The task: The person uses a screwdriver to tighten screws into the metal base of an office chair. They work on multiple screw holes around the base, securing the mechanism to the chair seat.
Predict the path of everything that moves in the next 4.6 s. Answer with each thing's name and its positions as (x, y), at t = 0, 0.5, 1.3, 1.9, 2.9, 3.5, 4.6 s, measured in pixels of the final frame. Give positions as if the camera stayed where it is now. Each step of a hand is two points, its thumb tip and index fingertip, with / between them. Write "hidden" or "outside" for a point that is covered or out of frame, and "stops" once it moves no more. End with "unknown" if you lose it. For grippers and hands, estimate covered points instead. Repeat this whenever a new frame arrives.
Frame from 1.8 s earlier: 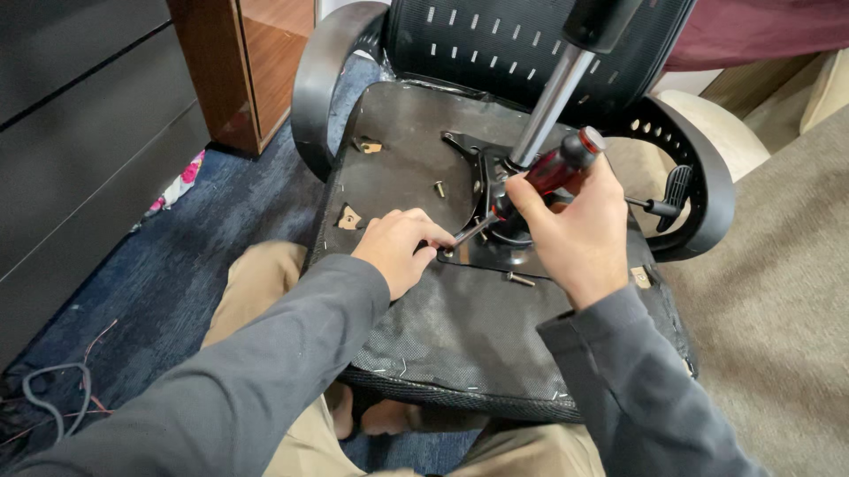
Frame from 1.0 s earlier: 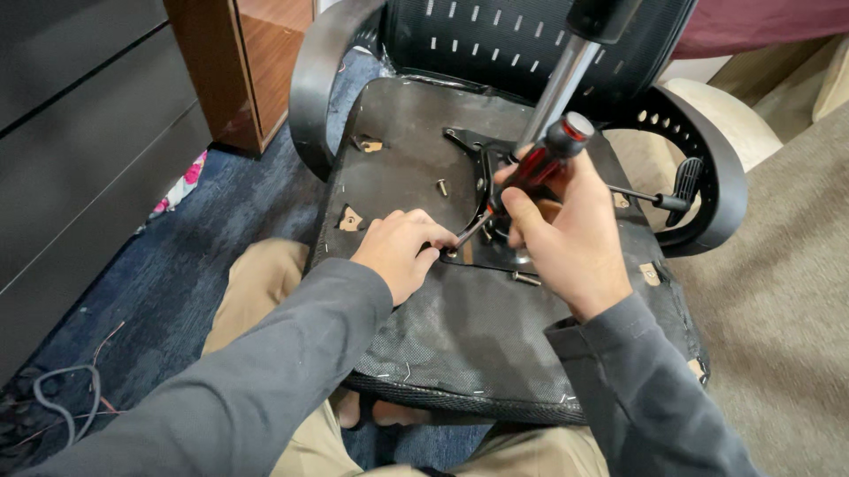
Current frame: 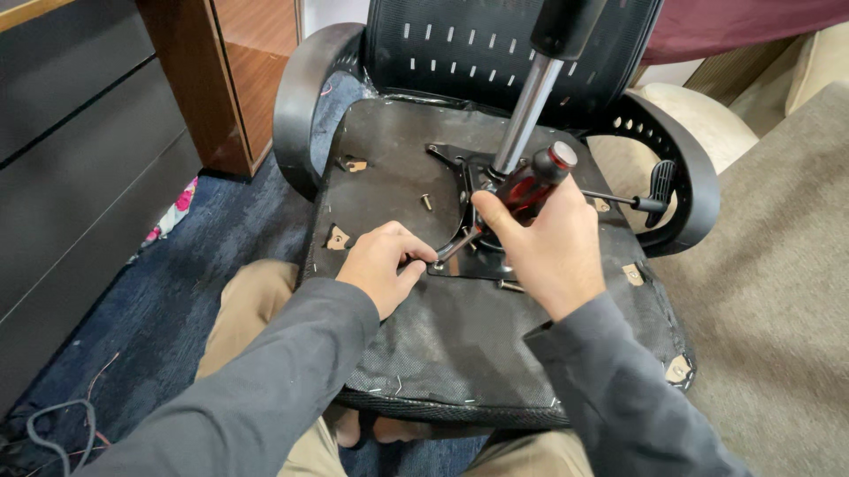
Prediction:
red and black screwdriver: (523, 192) (526, 210) (504, 180) (443, 288) (535, 211) (528, 217) (512, 209)
left hand: (420, 264)/(431, 256) (424, 266)/(434, 259) (423, 262)/(436, 259) (450, 275)/(467, 259) (424, 266)/(433, 263) (424, 268)/(431, 263) (424, 266)/(431, 249)
right hand: (485, 198)/(521, 190) (487, 212)/(517, 178) (499, 210)/(519, 190) (480, 259)/(445, 215) (515, 219)/(535, 192) (510, 224)/(526, 198) (505, 211)/(518, 180)

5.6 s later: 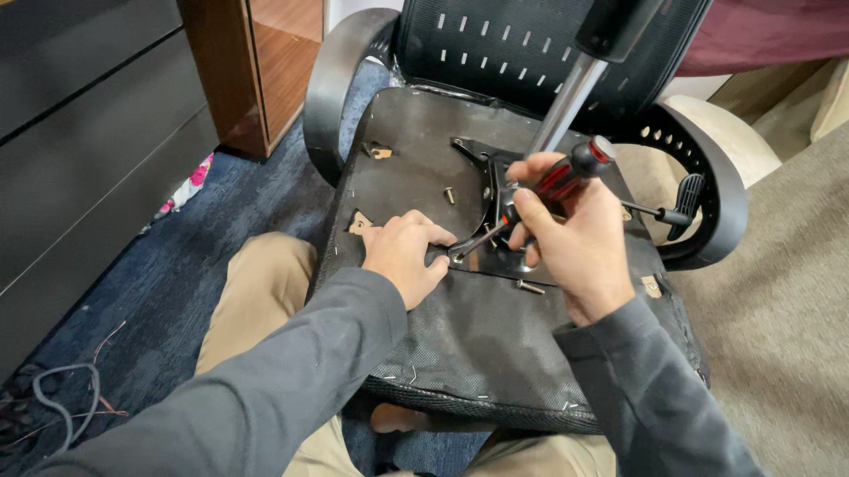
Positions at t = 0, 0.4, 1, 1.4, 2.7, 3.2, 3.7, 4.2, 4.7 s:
right hand: (519, 196)/(527, 173) (526, 204)/(540, 172) (513, 206)/(545, 189) (526, 201)/(539, 171) (516, 206)/(526, 188) (528, 212)/(548, 163) (513, 192)/(547, 165) (533, 165)/(576, 129) (543, 199)/(568, 127)

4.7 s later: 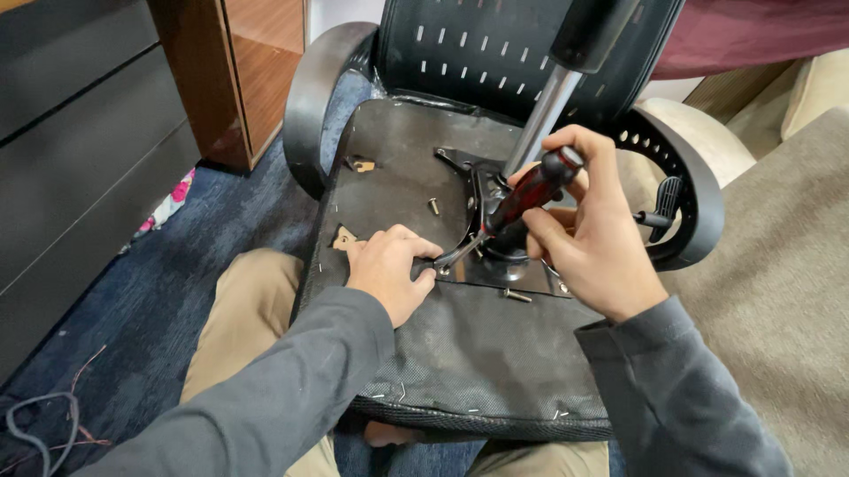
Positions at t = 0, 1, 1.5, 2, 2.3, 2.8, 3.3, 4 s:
red and black screwdriver: (524, 197) (520, 192) (516, 188) (527, 205) (509, 190) (525, 204) (608, 225) (562, 252)
left hand: (429, 275)/(438, 260) (428, 276)/(438, 259) (430, 278)/(437, 262) (429, 275)/(437, 258) (430, 276)/(438, 259) (431, 274)/(438, 256) (444, 266)/(450, 240) (464, 272)/(462, 251)
right hand: (525, 213)/(547, 142) (496, 214)/(507, 201) (488, 212)/(505, 192) (487, 220)/(493, 210) (489, 217)/(483, 193) (493, 211)/(525, 211) (581, 226)/(588, 220) (533, 261)/(544, 260)

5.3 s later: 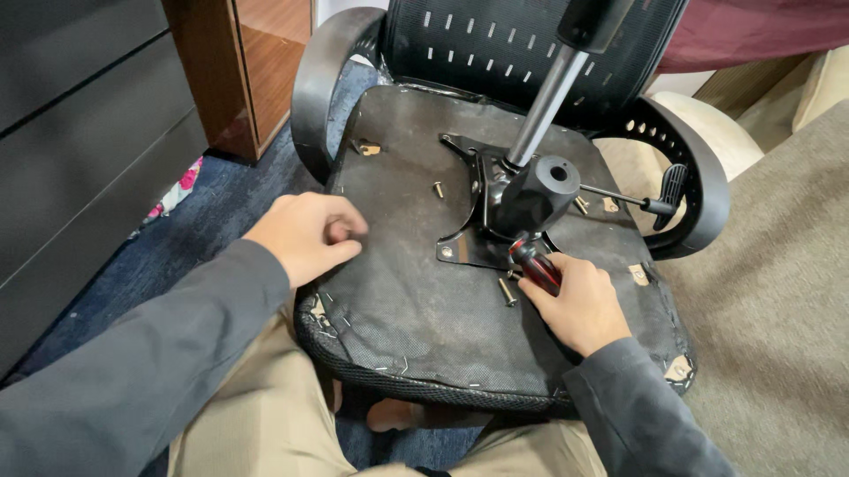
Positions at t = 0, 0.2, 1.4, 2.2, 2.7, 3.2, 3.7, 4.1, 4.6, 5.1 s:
red and black screwdriver: (544, 274) (546, 274) (550, 278) (436, 292) (407, 337) (403, 351) (404, 354) (400, 354) (488, 302) (513, 284)
black office chair: (496, 227) (496, 227) (471, 218) (450, 215) (441, 218) stops
metal screw: (345, 233) hidden hidden hidden hidden hidden hidden hidden (344, 347) (354, 340)
left hand: (352, 251)/(354, 231) (330, 283)/(295, 247) (360, 338)/(374, 309) (405, 298)/(413, 284) (365, 337)/(373, 324) (355, 390)/(357, 339) (360, 379)/(358, 349) (356, 372)/(356, 350) (360, 377)/(359, 355) (372, 365)/(388, 334)
right hand: (524, 284)/(539, 272) (527, 284)/(545, 273) (541, 290)/(541, 257) (411, 302)/(419, 285) (375, 356)/(383, 347) (374, 373)/(392, 353) (380, 378)/(394, 358) (377, 371)/(385, 338) (471, 280)/(473, 291) (521, 270)/(526, 254)

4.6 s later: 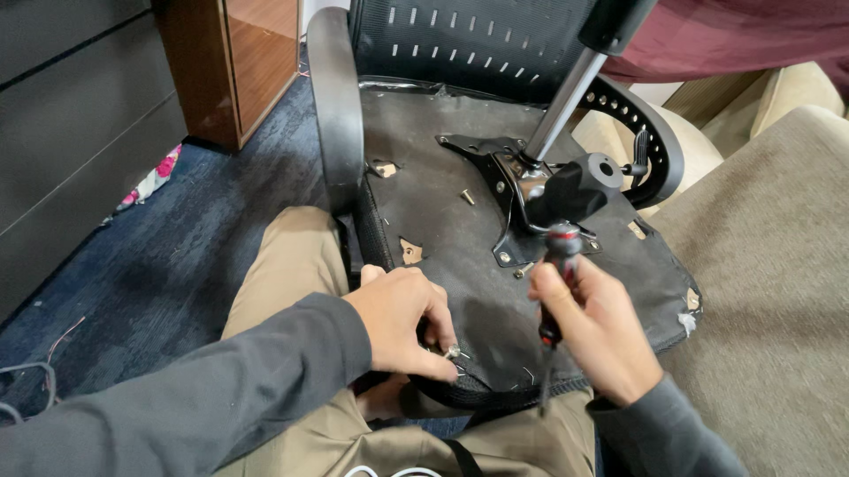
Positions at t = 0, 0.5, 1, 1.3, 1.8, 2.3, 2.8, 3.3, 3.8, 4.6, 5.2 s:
red and black screwdriver: (556, 294) (604, 279) (599, 278) (598, 280) (588, 258) (577, 250) (623, 255) (495, 300) stops
left hand: (443, 378)/(435, 356) (450, 365)/(458, 333) (444, 362)/(468, 311) (442, 361)/(471, 307) (442, 361)/(473, 307) (441, 361)/(480, 301) (443, 361)/(488, 280) (451, 366)/(458, 356) (440, 377)/(453, 350) (450, 364)/(444, 341) (453, 347)/(463, 340)
right hand: (541, 275)/(534, 284) (617, 266)/(611, 250) (613, 263)/(605, 248) (620, 263)/(607, 247) (579, 276)/(580, 231) (567, 281)/(577, 229) (642, 231)/(635, 228) (492, 317)/(491, 288) (487, 317)/(488, 288) (487, 315)/(488, 286) (488, 312)/(489, 279)

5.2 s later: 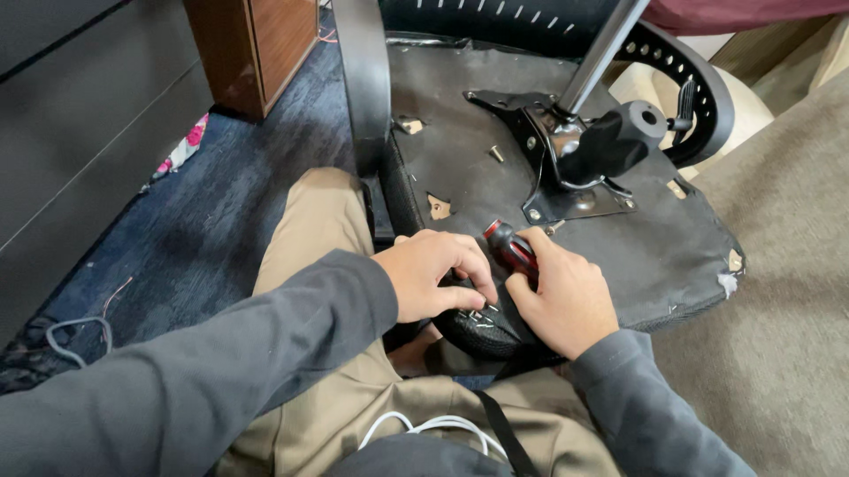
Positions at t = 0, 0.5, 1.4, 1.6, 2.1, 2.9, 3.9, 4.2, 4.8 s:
left hand: (480, 308)/(491, 301) (487, 313)/(493, 302) (478, 318)/(482, 283) (484, 314)/(488, 299) (477, 305)/(504, 287) (472, 316)/(484, 295) (471, 313)/(488, 297) (475, 311)/(490, 305) (476, 309)/(493, 304)

